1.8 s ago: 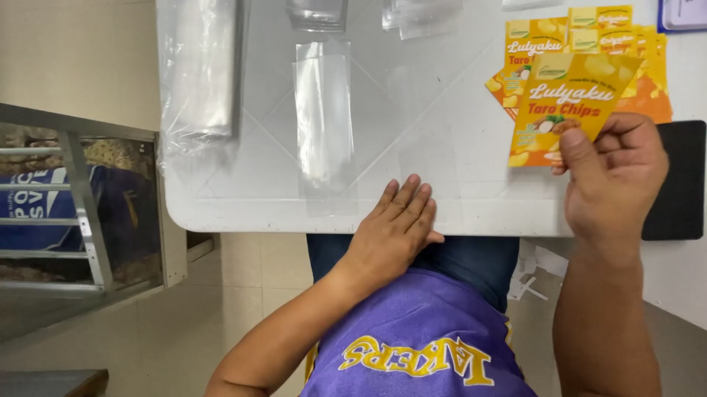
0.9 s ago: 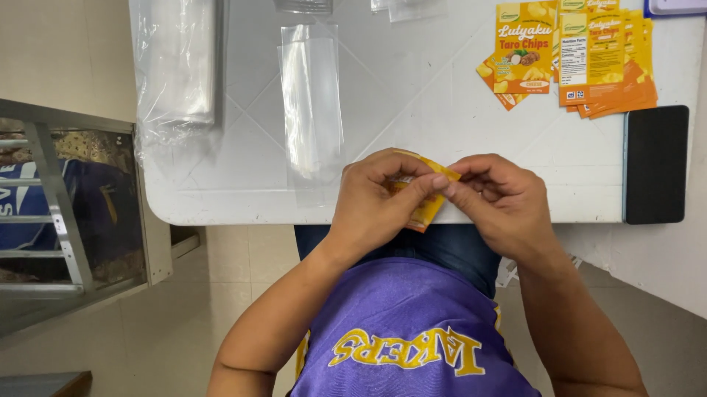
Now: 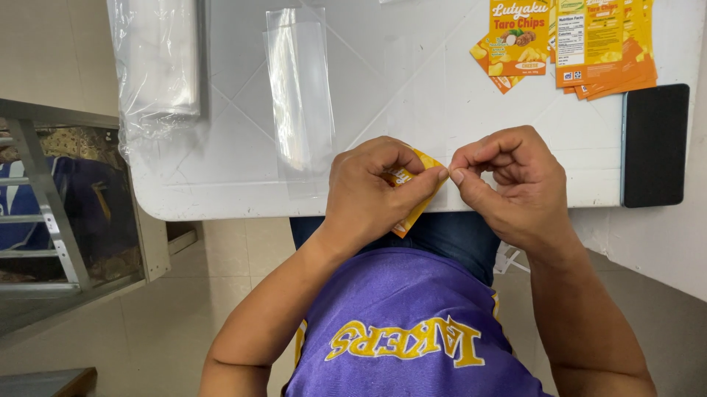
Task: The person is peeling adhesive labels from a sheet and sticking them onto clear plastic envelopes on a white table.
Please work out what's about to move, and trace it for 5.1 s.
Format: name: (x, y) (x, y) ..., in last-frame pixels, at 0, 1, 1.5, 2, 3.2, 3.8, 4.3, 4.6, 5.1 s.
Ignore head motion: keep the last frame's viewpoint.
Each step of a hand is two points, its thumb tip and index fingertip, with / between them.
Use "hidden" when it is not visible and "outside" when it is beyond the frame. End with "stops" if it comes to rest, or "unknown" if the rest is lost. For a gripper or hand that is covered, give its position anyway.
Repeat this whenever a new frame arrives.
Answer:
yellow taro chips label: (407, 185) (407, 171) (408, 173) (407, 174) (397, 180) (396, 180) (416, 114) (409, 113) (408, 115)
left hand: (438, 171)/(420, 173) (435, 157)/(414, 170) (436, 158)/(416, 173) (437, 159)/(415, 170) (429, 164)/(411, 170) (427, 163)/(410, 172) (435, 151)/(430, 140) (436, 146)/(441, 145) (434, 146)/(434, 151)
right hand: (453, 173)/(477, 159) (446, 163)/(466, 155) (449, 162)/(471, 150) (451, 164)/(479, 149) (447, 171)/(470, 150) (444, 171)/(469, 151) (464, 138)/(505, 120) (452, 147)/(488, 133) (447, 147)/(476, 143)

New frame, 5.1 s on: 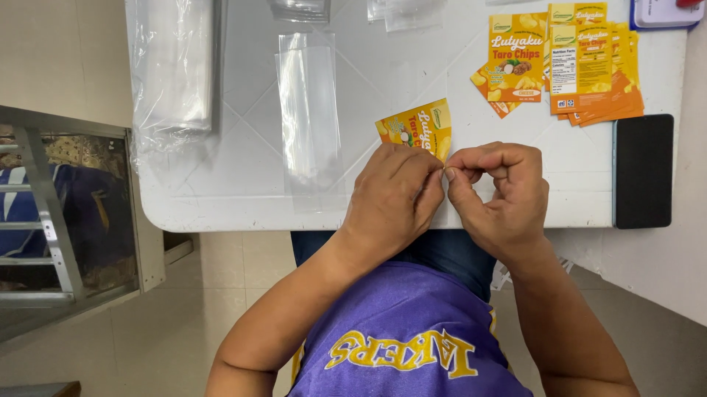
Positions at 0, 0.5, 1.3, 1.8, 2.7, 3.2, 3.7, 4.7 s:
yellow taro chips label: (414, 137) (395, 152) (396, 146) (394, 146) (399, 141) (407, 154) (409, 168) (401, 176)
left hand: (438, 167)/(438, 171) (437, 171)/(432, 174) (430, 170)/(427, 176) (432, 168)/(431, 176) (429, 172)/(430, 176) (436, 170)/(411, 156) (420, 166)/(410, 170) (441, 181)/(411, 173)
right hand: (450, 168)/(478, 165) (448, 167)/(469, 167) (444, 174)/(473, 171) (447, 172)/(480, 165) (445, 173)/(479, 155) (453, 174)/(492, 161) (488, 163)/(535, 153) (450, 185)/(490, 167)

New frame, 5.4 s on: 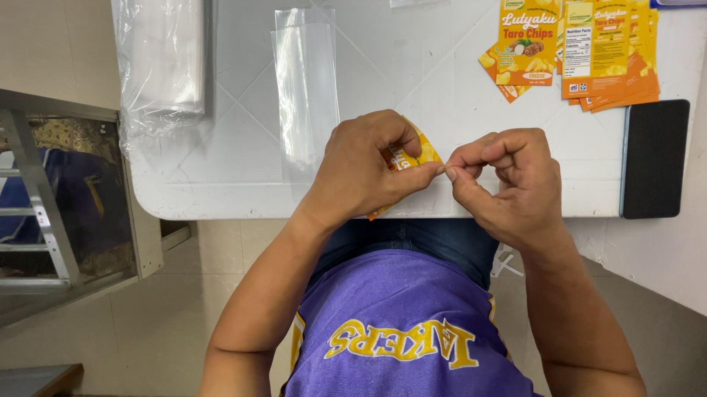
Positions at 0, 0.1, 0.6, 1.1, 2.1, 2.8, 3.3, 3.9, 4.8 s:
yellow taro chips label: (402, 163) (402, 164) (402, 164) (436, 119) (434, 119) (436, 148) (429, 148) (425, 123) (425, 119)
left hand: (438, 166)/(408, 157) (438, 165)/(408, 158) (437, 165)/(412, 157) (447, 145)/(443, 133) (454, 150)/(452, 154) (445, 160)/(453, 154) (428, 144)/(404, 102) (412, 128)/(397, 100) (423, 147)/(412, 122)
right hand: (451, 172)/(492, 159) (452, 172)/(490, 159) (450, 173)/(489, 161) (478, 149)/(523, 137) (468, 152)/(505, 151) (432, 211)/(421, 167) (440, 160)/(440, 161) (441, 134)/(462, 133) (454, 129)/(463, 133)

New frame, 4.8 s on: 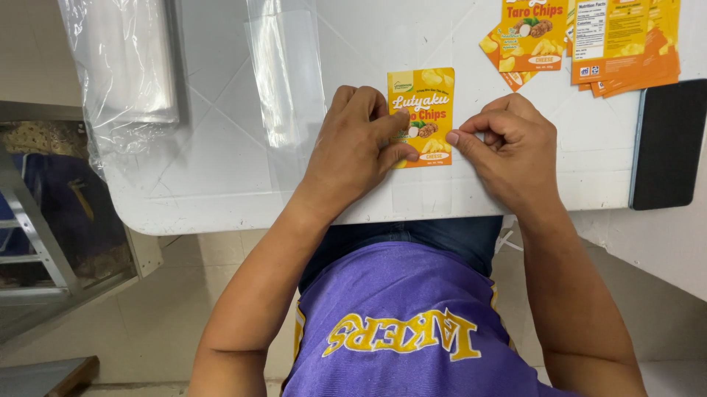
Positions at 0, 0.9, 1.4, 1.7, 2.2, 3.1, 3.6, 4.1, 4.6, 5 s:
yellow taro chips label: (421, 117) (420, 118) (419, 119) (418, 120) (418, 123) (420, 121) (430, 138) (430, 149) (417, 137) (416, 129)
white label backing paper: hidden hidden hidden hidden hidden (408, 216) (422, 245) (522, 328) hidden hidden
left hand: (420, 148)/(406, 120) (418, 149)/(406, 124) (417, 150)/(406, 125) (416, 151)/(406, 126) (416, 151)/(395, 135) (384, 233)/(388, 185) (410, 244)/(396, 228) (541, 318)/(551, 301) (484, 304)/(511, 285) unknown
right hand: (453, 126)/(463, 130) (450, 129)/(462, 130) (453, 133)/(463, 129) (435, 97)/(464, 88) (463, 56)/(471, 70) (415, 111)/(431, 80) (425, 153)/(437, 109) (572, 205)/(569, 197) (396, 233)/(419, 159) (509, 167)/(501, 163)

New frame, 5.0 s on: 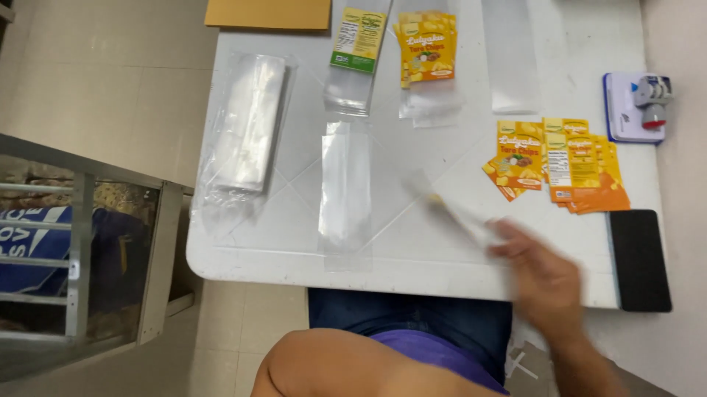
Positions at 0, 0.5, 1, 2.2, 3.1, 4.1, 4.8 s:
yellow taro chips label: (447, 210) (440, 36) (443, 59) (443, 59) hidden hidden hidden
clear plastic envelope: (455, 216) (436, 46) (454, 113) stops
yellow taro chips label: (519, 154) (519, 154) (522, 153) (524, 170) (430, 221) (429, 240) (428, 237)
clear plastic envelope: (347, 194) (349, 196) (359, 218) (427, 209) (450, 198) stops
right hand: (515, 250)/(509, 246) (416, 100)/(431, 62) (509, 160)/(523, 136) (523, 182)/(534, 138) (461, 228)/(462, 209) (474, 231)/(486, 214) (472, 233)/(489, 220)

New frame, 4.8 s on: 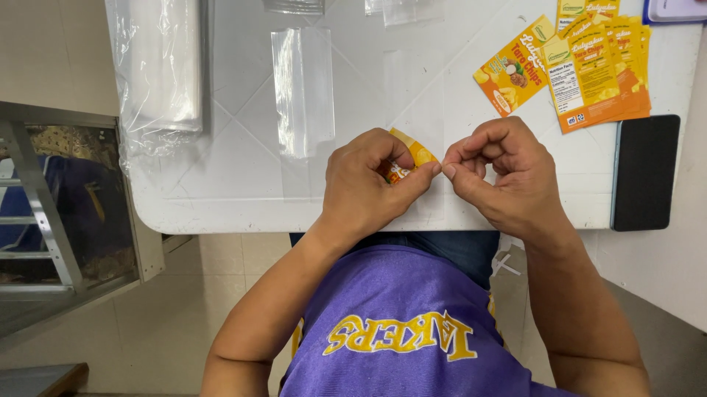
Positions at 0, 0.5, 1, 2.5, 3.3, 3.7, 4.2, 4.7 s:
yellow taro chips label: (400, 171) (413, 150) (433, 134) (415, 130) stops
left hand: (434, 165)/(407, 167) (436, 156)/(420, 138) (444, 165)/(444, 164) (398, 141)/(391, 85) (404, 160)/(400, 153) (404, 159)/(400, 151) (406, 160)/(404, 134) (403, 161)/(404, 134)
right hand: (448, 167)/(468, 150) (461, 159)/(489, 139) (455, 159)/(481, 151) (422, 139)/(447, 146) (433, 144)/(450, 143) stops

